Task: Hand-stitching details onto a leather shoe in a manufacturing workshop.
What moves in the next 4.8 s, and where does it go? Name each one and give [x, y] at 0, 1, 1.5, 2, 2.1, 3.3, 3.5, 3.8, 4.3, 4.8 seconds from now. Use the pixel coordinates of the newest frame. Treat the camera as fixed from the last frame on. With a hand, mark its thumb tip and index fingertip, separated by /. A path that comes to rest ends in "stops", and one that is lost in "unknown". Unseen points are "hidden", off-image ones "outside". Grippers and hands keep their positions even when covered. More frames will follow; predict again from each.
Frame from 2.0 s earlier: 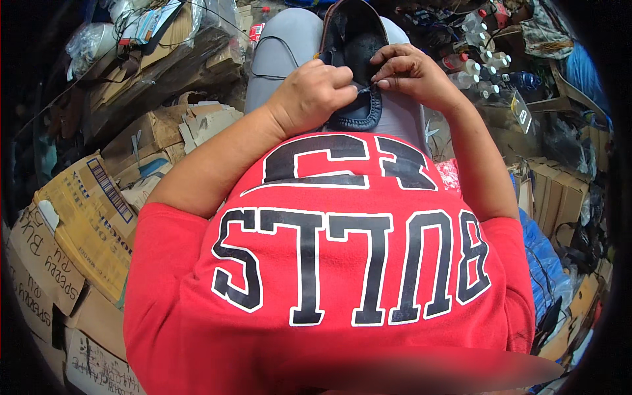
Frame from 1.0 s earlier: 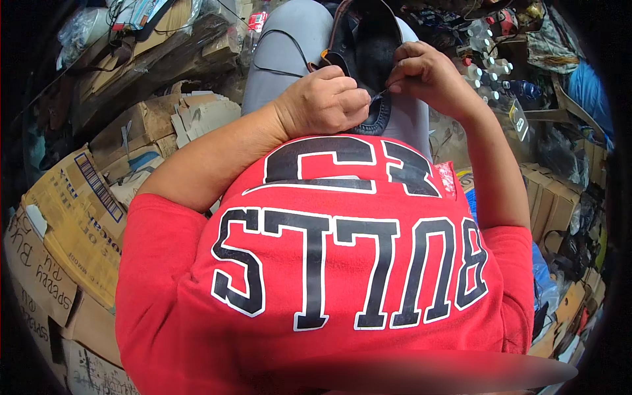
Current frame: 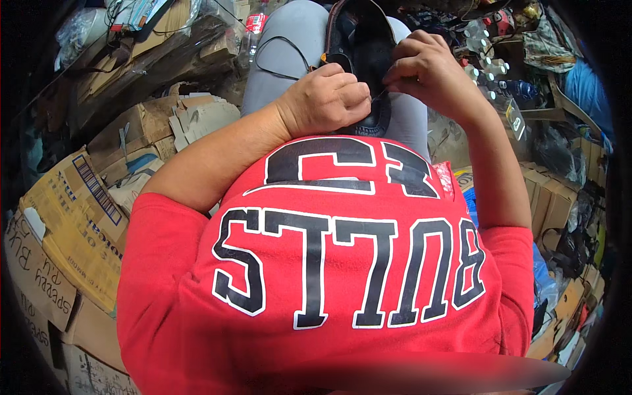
needle with black thread: [381, 93] [441, 80] [436, 88] [432, 96] [427, 98] [418, 105] [417, 105] [398, 114] [394, 117] [379, 88]
left hand: [352, 106]/[365, 101] [351, 103]/[354, 101] [350, 107]/[350, 105] [352, 96]/[365, 91] [373, 87]/[388, 67] [392, 50]/[403, 25] [362, 82]/[366, 68] [374, 86]/[372, 80] [375, 92]/[370, 85] [364, 85]/[362, 85]

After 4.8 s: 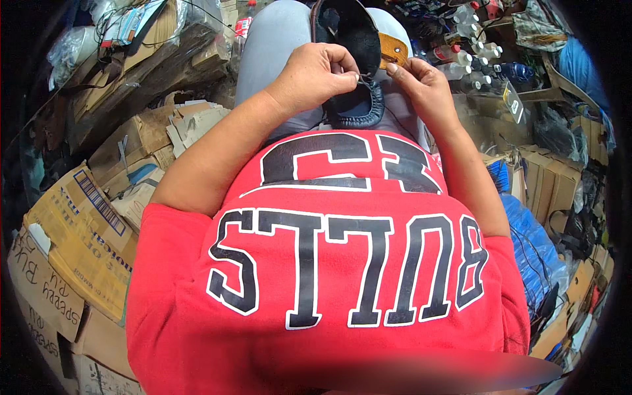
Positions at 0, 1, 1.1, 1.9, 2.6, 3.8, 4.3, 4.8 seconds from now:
needle with black thread: [369, 79] [392, 84] [392, 84] [380, 82] [375, 80] [362, 84] [357, 83] [376, 76]
left hand: [354, 77]/[353, 78] [359, 79]/[357, 78] [359, 79]/[358, 78] [362, 82]/[361, 77] [360, 81]/[358, 76] [338, 98]/[352, 91] [334, 97]/[349, 90] [336, 91]/[345, 82]
right hand: [388, 65]/[388, 72] [407, 83]/[403, 77] [407, 82]/[403, 76] [394, 90]/[390, 81] [383, 90]/[381, 82] [374, 85]/[386, 78] [369, 75]/[368, 65] [398, 82]/[395, 71]

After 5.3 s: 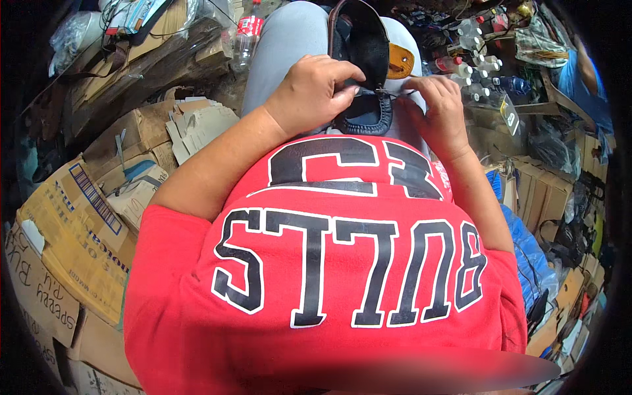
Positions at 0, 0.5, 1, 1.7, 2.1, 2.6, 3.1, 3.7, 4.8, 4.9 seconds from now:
dark leather moccasin shoe: [361, 65] [362, 67] [362, 66] [359, 67] [369, 55] [373, 61] [375, 63] stops
needle with black thread: [385, 93] [377, 88] [369, 81] [361, 79] [402, 38] [411, 31] [420, 81] [412, 78] [410, 93] [409, 96]
left hand: [354, 92]/[363, 79] [358, 89]/[367, 67] [349, 104]/[353, 96] [344, 103]/[350, 97] [360, 97]/[361, 80] [374, 94]/[370, 79] [377, 94]/[376, 76] [385, 68]/[396, 63] [394, 81]/[397, 75] [395, 79]/[397, 71]
right hand: [407, 97]/[409, 85] [396, 100]/[396, 92] [377, 94]/[378, 86] [369, 76]/[371, 72] [394, 4]/[386, 8] [453, 21]/[447, 10] unknown

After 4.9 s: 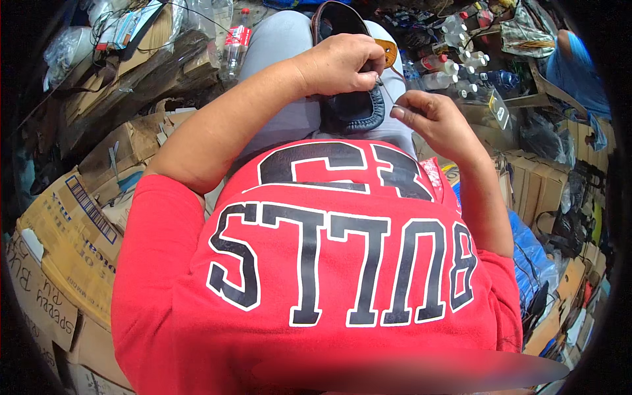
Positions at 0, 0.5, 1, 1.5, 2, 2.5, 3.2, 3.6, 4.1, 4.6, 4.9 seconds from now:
needle with black thread: [388, 96] [372, 137] [389, 120] [393, 84] [397, 85] [364, 86] [395, 73] [394, 79] [396, 83] [368, 85] [364, 79]
left hand: [373, 80]/[375, 72] [363, 49]/[364, 43] [360, 94]/[371, 92] [359, 87]/[355, 75] [368, 67]/[358, 69] [363, 59]/[359, 63] [354, 81]/[358, 72] [360, 81]/[361, 74] [356, 72]/[355, 70] stops
right hand: [393, 113]/[398, 114] [379, 141]/[378, 135] [395, 133]/[396, 127] [410, 99]/[413, 89] [403, 69]/[407, 65] [366, 89]/[370, 81] [431, 59]/[421, 65] [433, 62]/[416, 67] [436, 85]/[433, 75] [376, 85]/[381, 82] [365, 83]/[367, 82]

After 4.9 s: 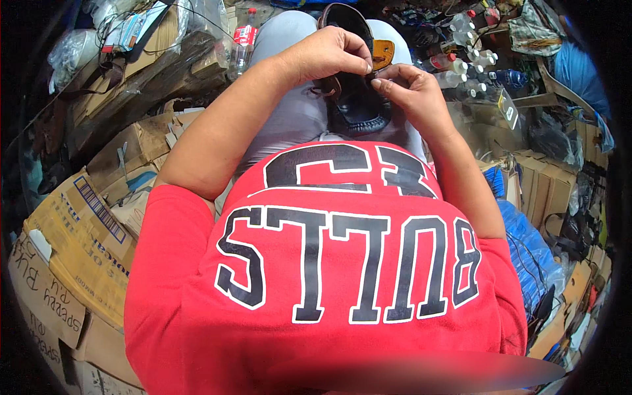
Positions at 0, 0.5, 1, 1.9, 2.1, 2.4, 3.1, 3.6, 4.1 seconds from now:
needle with black thread: [373, 79] [380, 78] [393, 76] [389, 78] [385, 78] stops
right hand: [374, 83]/[376, 82] [383, 82]/[381, 83] [386, 80]/[389, 73] [406, 82]/[401, 72] [399, 85]/[395, 78] [396, 86]/[393, 80] stops

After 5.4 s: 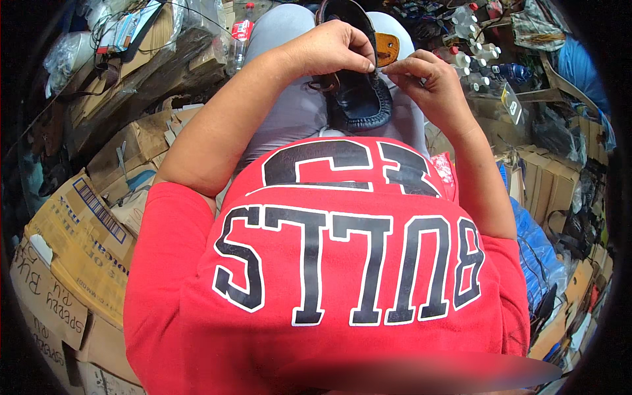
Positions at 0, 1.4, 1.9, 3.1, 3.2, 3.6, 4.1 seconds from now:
needle with black thread: [380, 70] [380, 71] [377, 73] [370, 83] [369, 85] [343, 79] [386, 74]
left hand: [371, 71]/[368, 67] [375, 71]/[371, 66] [381, 73]/[377, 69] [381, 71]/[381, 66] [379, 69]/[378, 65] [364, 67]/[382, 68] [378, 74]/[372, 71]
right hand: [394, 78]/[388, 71] [385, 78]/[391, 69] [394, 77]/[395, 72] [377, 57]/[371, 45] [399, 42]/[397, 23] [369, 82]/[363, 72] [401, 65]/[402, 61]

